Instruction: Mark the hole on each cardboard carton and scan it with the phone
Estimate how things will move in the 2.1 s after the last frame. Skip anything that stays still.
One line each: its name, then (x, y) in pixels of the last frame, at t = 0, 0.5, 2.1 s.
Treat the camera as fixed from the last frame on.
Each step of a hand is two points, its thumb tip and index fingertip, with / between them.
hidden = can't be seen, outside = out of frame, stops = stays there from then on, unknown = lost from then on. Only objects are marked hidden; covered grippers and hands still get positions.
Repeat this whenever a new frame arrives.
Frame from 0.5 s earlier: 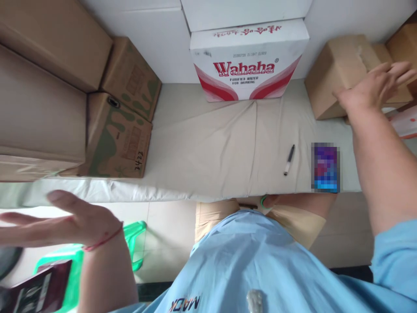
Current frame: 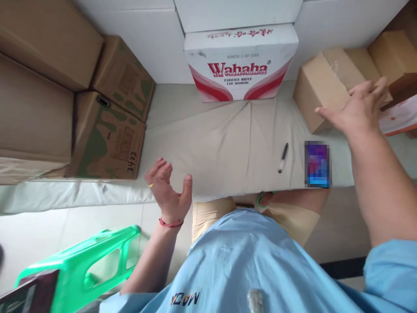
plain brown cardboard carton: (329, 89) (337, 84) (244, 166)
left hand: (189, 176)/(172, 165) (207, 182)/(201, 171) (202, 173)/(207, 172)
right hand: (312, 114)/(355, 88) (364, 127)/(351, 118) (283, 167)/(286, 138)

